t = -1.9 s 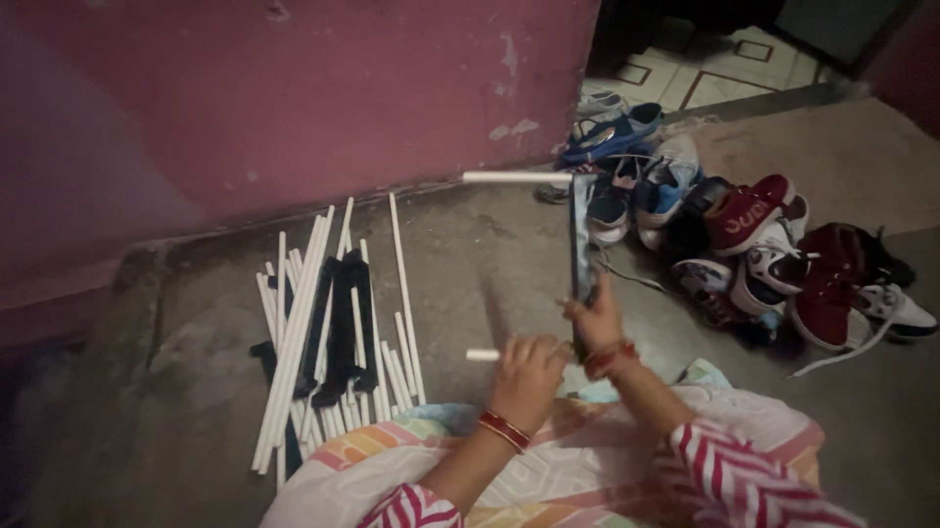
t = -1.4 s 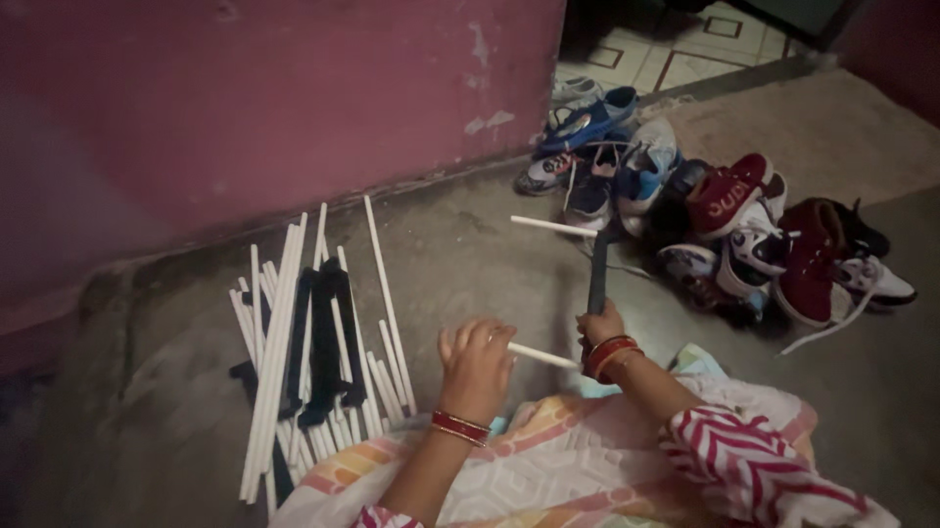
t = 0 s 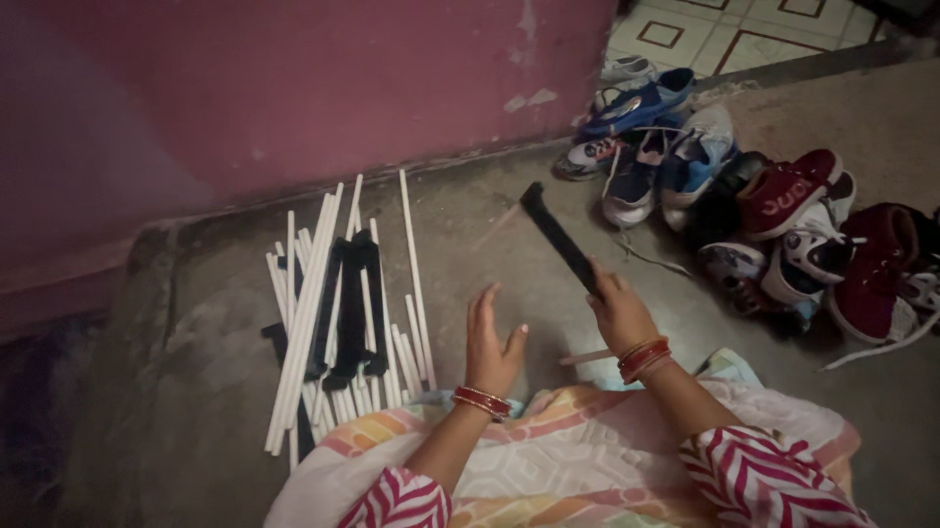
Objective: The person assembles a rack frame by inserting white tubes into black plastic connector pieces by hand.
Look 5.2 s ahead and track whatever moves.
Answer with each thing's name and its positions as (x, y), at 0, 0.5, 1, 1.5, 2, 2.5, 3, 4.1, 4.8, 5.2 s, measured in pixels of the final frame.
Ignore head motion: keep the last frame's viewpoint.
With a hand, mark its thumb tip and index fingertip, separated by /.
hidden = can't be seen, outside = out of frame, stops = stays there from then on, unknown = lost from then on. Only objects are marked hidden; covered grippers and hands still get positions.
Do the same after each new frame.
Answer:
black connector with two white tubes: (573, 257) (559, 297) (548, 315) (546, 316) (546, 319) (546, 318) (544, 316) (596, 271) (601, 251) (559, 302)
left hand: (522, 329)/(495, 286) (493, 306)/(458, 266) (477, 247)/(435, 210) (491, 234)/(452, 189) (507, 252)/(470, 202) (510, 246)/(468, 193) (507, 237)/(458, 180) (553, 326)/(547, 307) (542, 288)/(531, 269) (488, 261)/(456, 219)
right hand: (590, 300)/(592, 257) (578, 321)/(560, 286) (579, 335)/(546, 304) (587, 336)/(548, 303) (585, 340)/(546, 304) (584, 339)/(547, 304) (582, 336)/(545, 303) (608, 305)/(654, 257) (611, 308)/(612, 254) (594, 353)/(569, 302)

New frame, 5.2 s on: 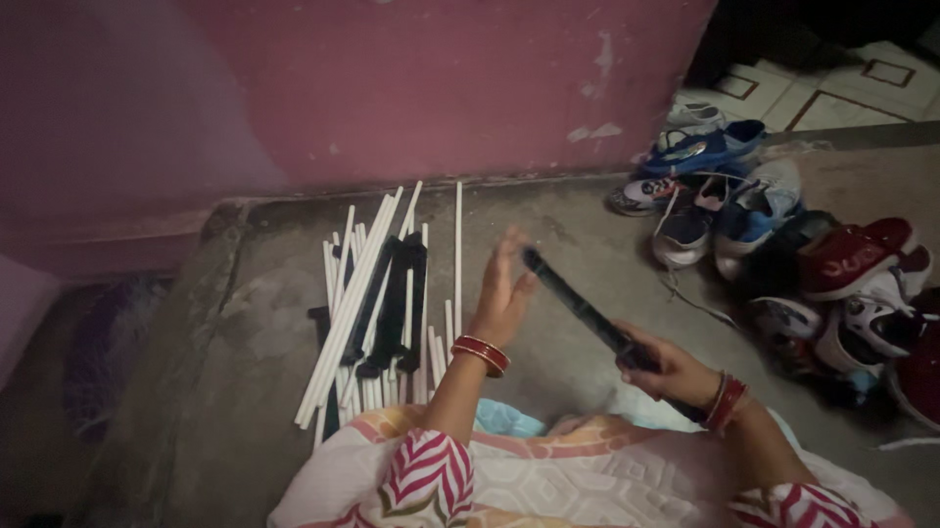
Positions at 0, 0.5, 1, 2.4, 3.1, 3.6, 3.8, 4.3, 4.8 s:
black connector with two white tubes: (598, 323) (610, 332) (617, 333) (614, 331) (615, 332) (615, 331) (614, 331) (617, 334) (724, 283)
left hand: (535, 271)/(510, 227) (538, 287)/(538, 283) (539, 301)/(545, 298) (570, 266)/(533, 214) (581, 276)/(553, 219) (583, 277)/(548, 218) (577, 266)/(530, 206) (551, 272)/(505, 228) (556, 309)/(529, 270)
right hand: (627, 380)/(608, 325) (650, 362)/(635, 326) (640, 350)/(631, 322) (634, 345)/(632, 322) (644, 345)/(629, 322) (643, 345)/(627, 320) (643, 344)/(627, 320) (654, 349)/(632, 324) (698, 317)/(725, 300)

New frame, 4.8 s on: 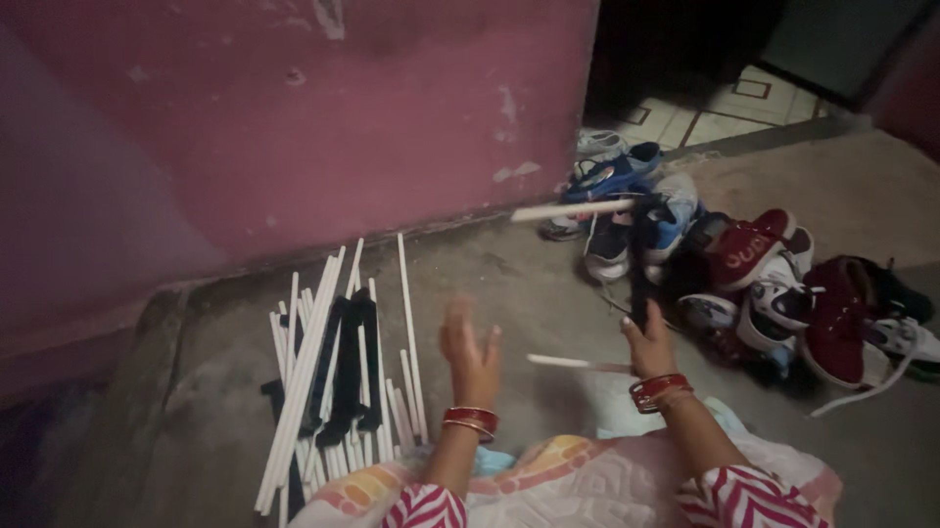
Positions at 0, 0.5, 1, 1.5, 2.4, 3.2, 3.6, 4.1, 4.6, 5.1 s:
black connector with two white tubes: (639, 282) (626, 309) (473, 289) (224, 368) (216, 410) (217, 418) stops
left hand: (497, 329)/(466, 298) (576, 385)/(565, 342) (445, 334)/(444, 328) (223, 417)/(221, 409) (211, 443)/(209, 444) (219, 451)/(204, 446) (233, 449)/(199, 447) (272, 366)/(265, 362) (353, 366)/(351, 363) (343, 367)/(340, 366)
right hand: (625, 316)/(644, 296) (585, 336)/(583, 333) (551, 371)/(552, 348) (548, 377)/(545, 362) (547, 382)/(545, 366) (545, 385)/(544, 366) (549, 390)/(545, 369) (550, 388)/(546, 368) (550, 393)/(544, 370) (546, 395)/(541, 370)

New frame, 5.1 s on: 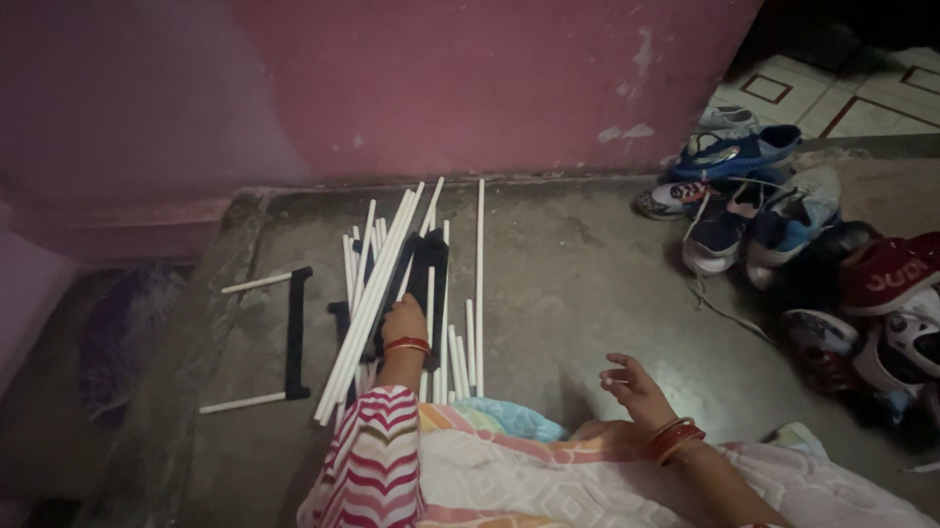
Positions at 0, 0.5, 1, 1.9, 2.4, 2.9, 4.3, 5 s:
black plastic connector bar: (416, 286) (426, 272) (602, 360) (630, 368) (627, 361) (629, 360) (664, 357) (668, 360)
short white tube: (470, 342) (470, 342) (470, 342) (470, 342) (468, 338) (467, 325) (535, 320) (547, 332)
left hand: (410, 307)/(406, 305) (421, 298)/(420, 291) (577, 402)/(581, 382) (463, 317)/(464, 320) (468, 320)/(462, 311) (469, 312)/(461, 303) (525, 321)/(484, 269) (541, 331)/(504, 273)
right hand: (608, 383)/(607, 356) (608, 380)/(608, 356) (623, 363)/(608, 352) (639, 354)/(637, 343) (634, 347)/(629, 333) (636, 346)/(631, 332) (700, 341)/(688, 342) (698, 341)/(693, 344)

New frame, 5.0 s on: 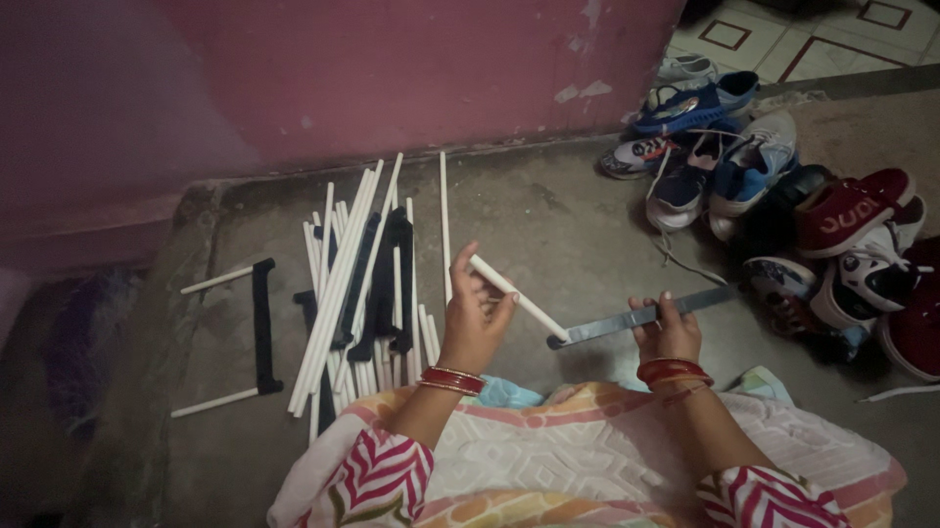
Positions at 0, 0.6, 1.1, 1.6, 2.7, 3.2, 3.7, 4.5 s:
black plastic connector bar: (640, 317) (643, 310) (650, 301) (647, 303) (656, 289) (662, 284) (666, 281) (655, 280)
left hand: (511, 297)/(470, 242) (509, 295)/(471, 241) (507, 293)/(473, 241) (512, 297)/(460, 242) (553, 330)/(549, 316) (558, 334)/(551, 324) (545, 316)/(540, 286) (551, 319)/(531, 308)
right hand: (668, 296)/(664, 300) (659, 298)/(663, 297) (657, 293)/(665, 291) (655, 295)/(665, 290) (580, 337)/(602, 297) (582, 336)/(607, 290) (586, 331)/(613, 286) (582, 340)/(604, 291)

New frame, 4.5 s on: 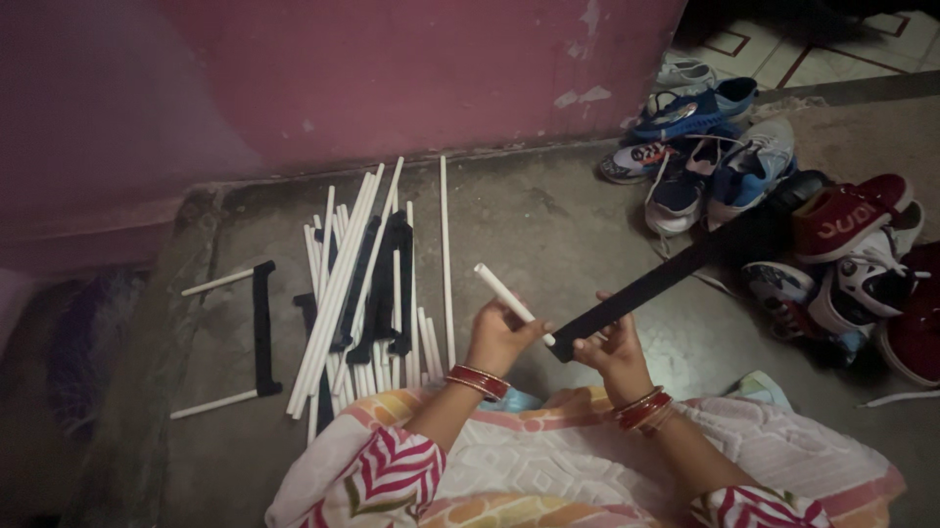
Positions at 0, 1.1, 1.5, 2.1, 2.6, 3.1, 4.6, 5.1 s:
short white tube: (514, 304) (523, 291) (527, 289) (525, 290) (523, 289) (526, 289) stops
left hand: (547, 324)/(528, 313) (548, 331)/(544, 315) (553, 329)/(546, 314) (551, 333)/(557, 313) (556, 335)/(557, 320) (551, 330)/(554, 315) (559, 335)/(565, 314) (562, 338)/(560, 325)

